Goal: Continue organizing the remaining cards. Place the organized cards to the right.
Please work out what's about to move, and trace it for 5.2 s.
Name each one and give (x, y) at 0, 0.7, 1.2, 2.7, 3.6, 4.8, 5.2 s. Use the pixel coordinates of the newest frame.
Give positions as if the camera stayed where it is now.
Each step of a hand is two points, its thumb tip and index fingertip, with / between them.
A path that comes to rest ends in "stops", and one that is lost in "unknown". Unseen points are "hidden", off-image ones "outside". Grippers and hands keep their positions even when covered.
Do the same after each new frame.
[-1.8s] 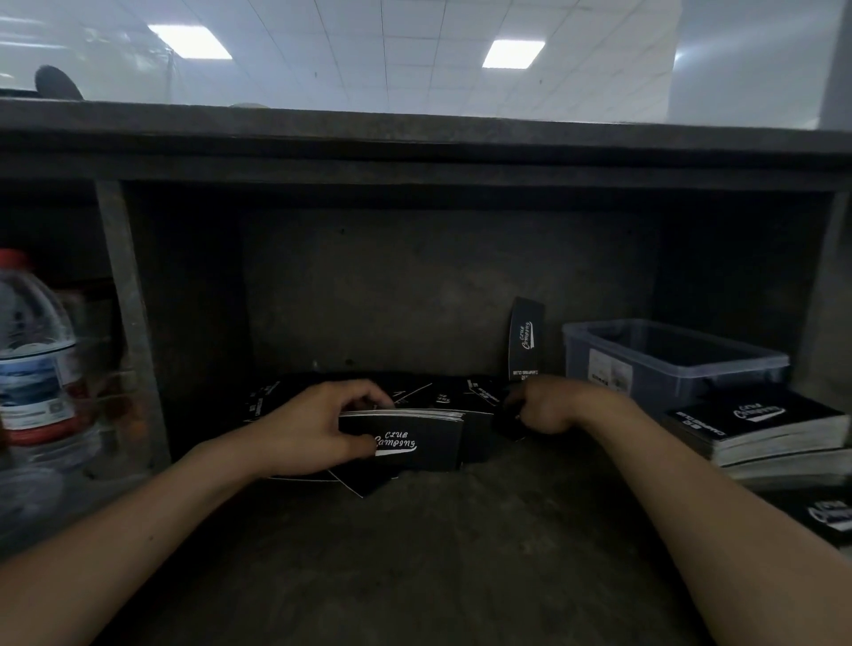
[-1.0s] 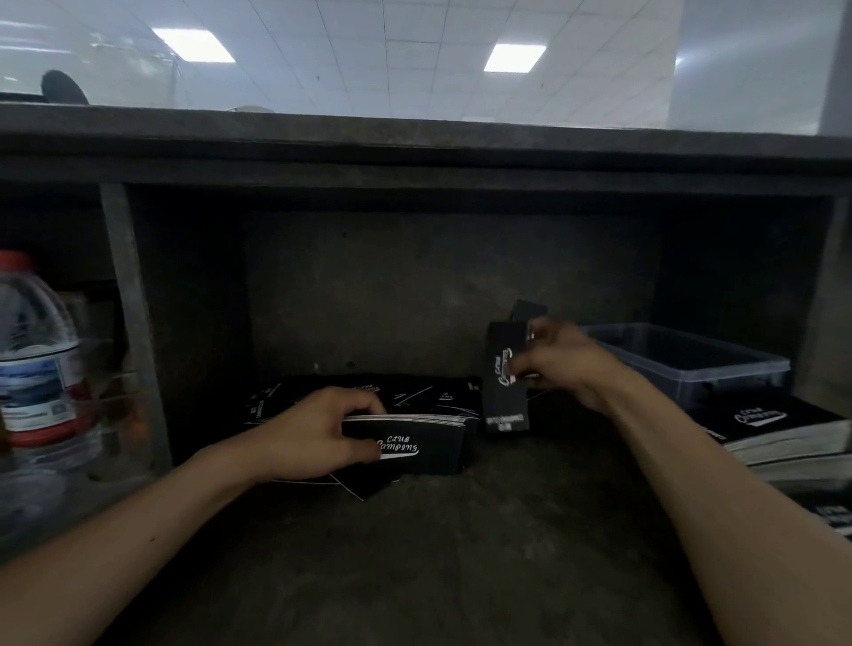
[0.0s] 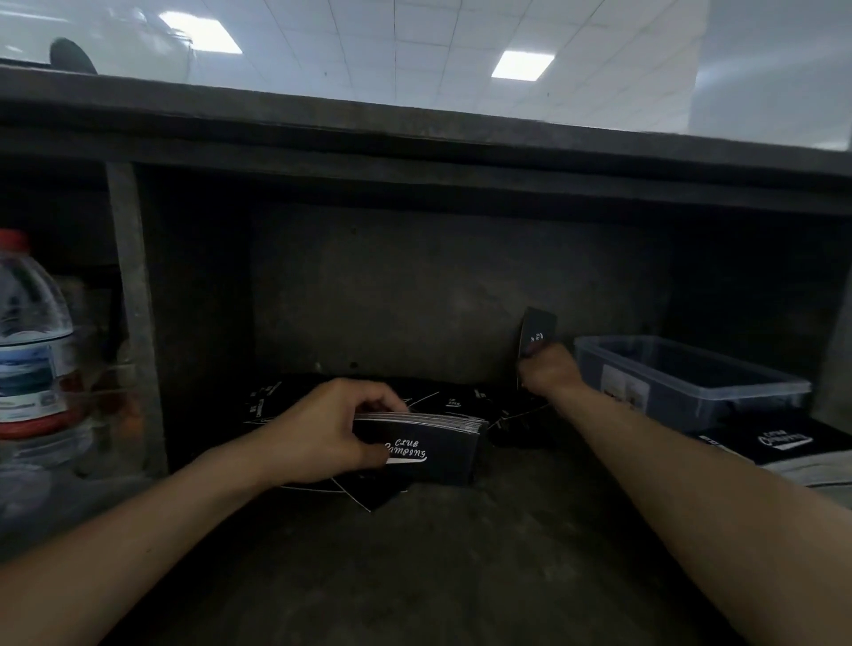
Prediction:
stack of black cards: (415, 449) (412, 446) (400, 439) (408, 448) (413, 453) (444, 436) (472, 424)
black card with white logo: (535, 345) (476, 365) (429, 402) hidden hidden hidden hidden
left hand: (391, 454)/(412, 420) (385, 456)/(406, 423) (379, 451)/(392, 376) (392, 466)/(405, 406) (405, 464)/(405, 446) (430, 460)/(444, 414) (472, 454)/(500, 426)
right hand: (522, 364)/(522, 364) (467, 373)/(492, 308) (491, 414)/(454, 404) (456, 407)/(449, 403) (535, 369)/(529, 346) (497, 452)/(483, 406) (579, 450)/(548, 403)

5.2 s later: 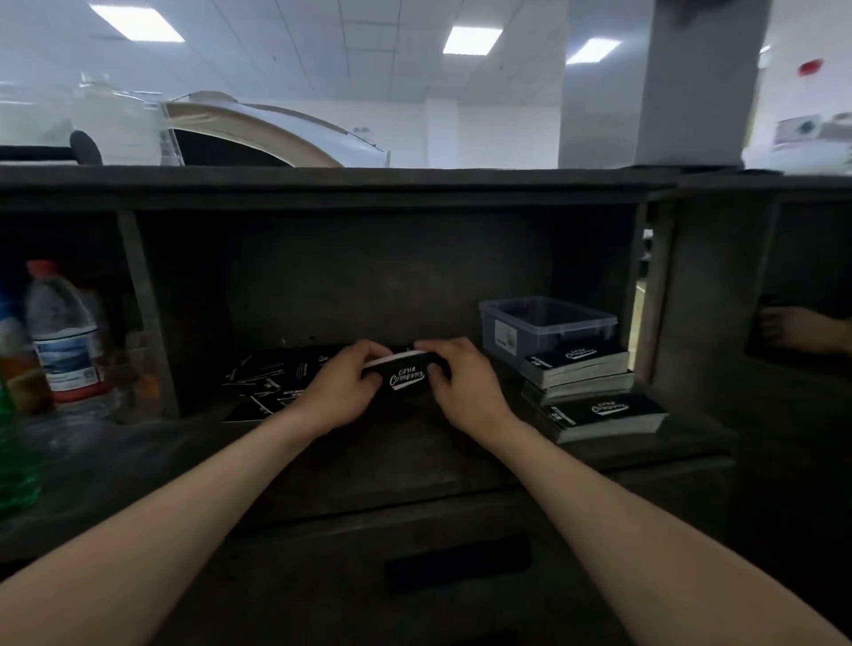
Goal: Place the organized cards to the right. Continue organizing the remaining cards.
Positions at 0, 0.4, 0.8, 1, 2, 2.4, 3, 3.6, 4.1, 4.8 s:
stack of black cards: (403, 373) (565, 384) (567, 407) (606, 413) stops
stack of black cards: hidden hidden hidden hidden (321, 384) (333, 373) (312, 359) (307, 356) (340, 368) (320, 363)
left hand: (374, 377)/(392, 359) (537, 387)/(542, 380) (530, 382)/(515, 375) (408, 378)/(399, 369) (312, 395)/(327, 376) (334, 373)/(334, 375) (285, 365)/(309, 352) (273, 356)/(296, 348) (321, 351)/(326, 356) (283, 371)/(316, 348)
right hand: (435, 366)/(419, 341) (604, 364)/(603, 347) (591, 370)/(595, 346) (477, 357)/(472, 347) (370, 385)/(335, 369) (358, 366)/(356, 365) (374, 387)/(364, 373) (372, 385)/(369, 362) (370, 351)/(368, 352) (402, 394)/(406, 373)

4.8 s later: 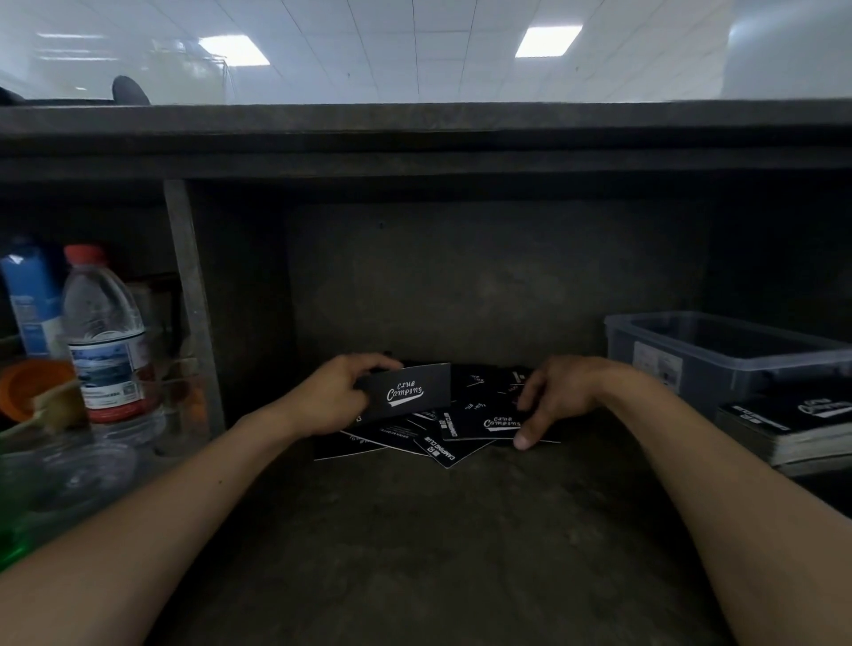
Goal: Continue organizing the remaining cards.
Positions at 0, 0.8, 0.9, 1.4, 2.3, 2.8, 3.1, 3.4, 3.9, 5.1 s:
stack of black cards: (403, 390) (412, 395) (421, 394) (418, 397) (385, 371) (407, 389) (410, 385) (421, 394) (418, 414) (426, 435)
black card with white logo: hidden (476, 441) (458, 428) hidden hidden hidden hidden hidden hidden hidden
black card with white logo: hidden hidden hidden hidden hidden (461, 395) (482, 400) (458, 390) hidden hidden
left hand: (357, 399)/(400, 370) (390, 389)/(413, 374) (410, 380)/(424, 373) (373, 398)/(414, 376) (359, 385)/(370, 372) (377, 395)/(394, 382) (378, 395)/(400, 383) (426, 381)/(429, 392) (375, 437)/(395, 410) (395, 443)/(404, 437)
right hand: (520, 446)/(517, 411) (498, 451)/(485, 417) (486, 431)/(476, 401) (521, 454)/(497, 420) (512, 383)/(516, 399) (479, 427)/(473, 403) (509, 427)/(497, 408) (476, 375)/(473, 373) (491, 386)/(468, 362) (568, 314)/(563, 320)

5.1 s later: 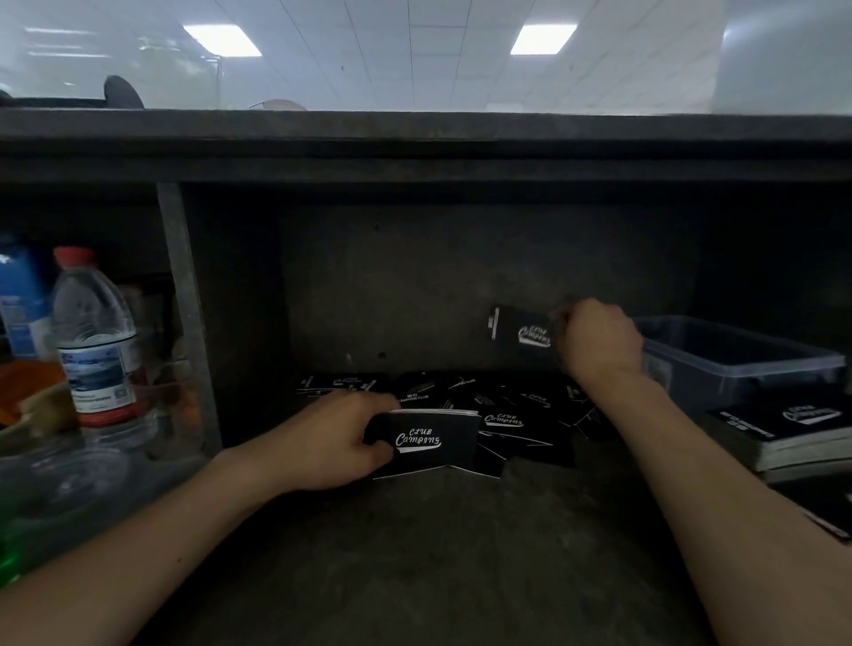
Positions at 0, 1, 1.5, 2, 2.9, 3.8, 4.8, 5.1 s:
black card with white logo: (506, 421) (507, 409) (486, 425) hidden hidden hidden hidden hidden
left hand: (390, 447)/(399, 441) (398, 447)/(412, 430) (393, 457)/(406, 372) (384, 454)/(385, 448) (390, 451)/(408, 409) (381, 431)/(384, 425) (389, 436)/(399, 405) (389, 436)/(412, 383)
right hand: (561, 319)/(556, 324) (517, 414)/(522, 392) (453, 401)/(440, 402) (503, 412)/(487, 387) (481, 366)/(468, 370) (545, 338)/(553, 347) (538, 341)/(536, 347) (473, 372)/(464, 391)

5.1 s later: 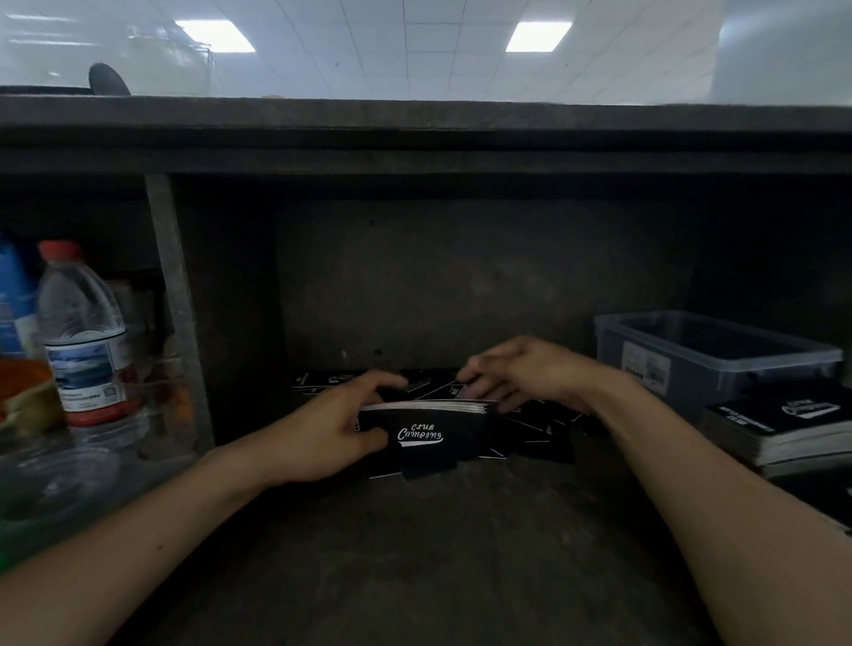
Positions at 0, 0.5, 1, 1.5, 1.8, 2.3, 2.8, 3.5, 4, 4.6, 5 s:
black card with white logo: hidden hidden (530, 401) (538, 344) hidden hidden hidden hidden hidden hidden hidden
left hand: (386, 433)/(409, 380) (389, 438)/(411, 396) (382, 436)/(405, 418) (388, 439)/(413, 405) (389, 437)/(408, 371) (386, 438)/(403, 426) (392, 435)/(418, 383) (390, 439)/(411, 415) (390, 437)/(411, 405) (391, 439)/(398, 374) (388, 439)/(398, 417)
right hand: (471, 368)/(461, 387) (518, 361)/(513, 350) (516, 383)/(530, 372) (538, 332)/(538, 324) (471, 375)/(452, 377) (521, 384)/(509, 380) (500, 366)/(487, 356) (528, 365)/(516, 364) (512, 396)/(485, 373) (464, 390)/(452, 387) (546, 397)/(526, 385)

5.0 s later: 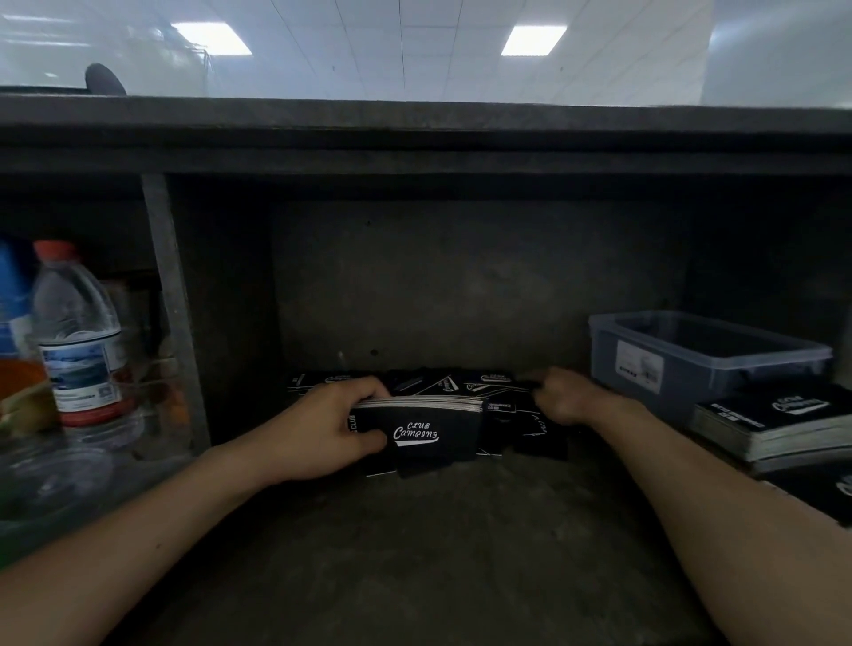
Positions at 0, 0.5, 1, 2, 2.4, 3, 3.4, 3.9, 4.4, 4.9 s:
black card with white text: hidden hidden hidden hidden hidden (464, 377) (495, 410) hidden hidden hidden
black card with white logo: hidden hidden hidden hidden hidden hidden hidden hidden (513, 364) (443, 390)
left hand: (384, 437)/(394, 416) (385, 440)/(403, 405) (386, 443)/(394, 420) (390, 440)/(406, 370) (396, 436)/(410, 402) (395, 438)/(402, 381) (396, 441)/(396, 387) (399, 438)/(418, 381) (397, 439)/(403, 422) (394, 437)/(391, 350)
right hand: (542, 396)/(521, 384) (535, 382)/(533, 365) (500, 369)/(474, 359) (460, 347)/(447, 382) (548, 393)/(564, 380) (482, 356)/(475, 358) (454, 383)/(460, 414) (521, 406)/(540, 394) (545, 349)/(527, 352) (468, 382)/(457, 377)

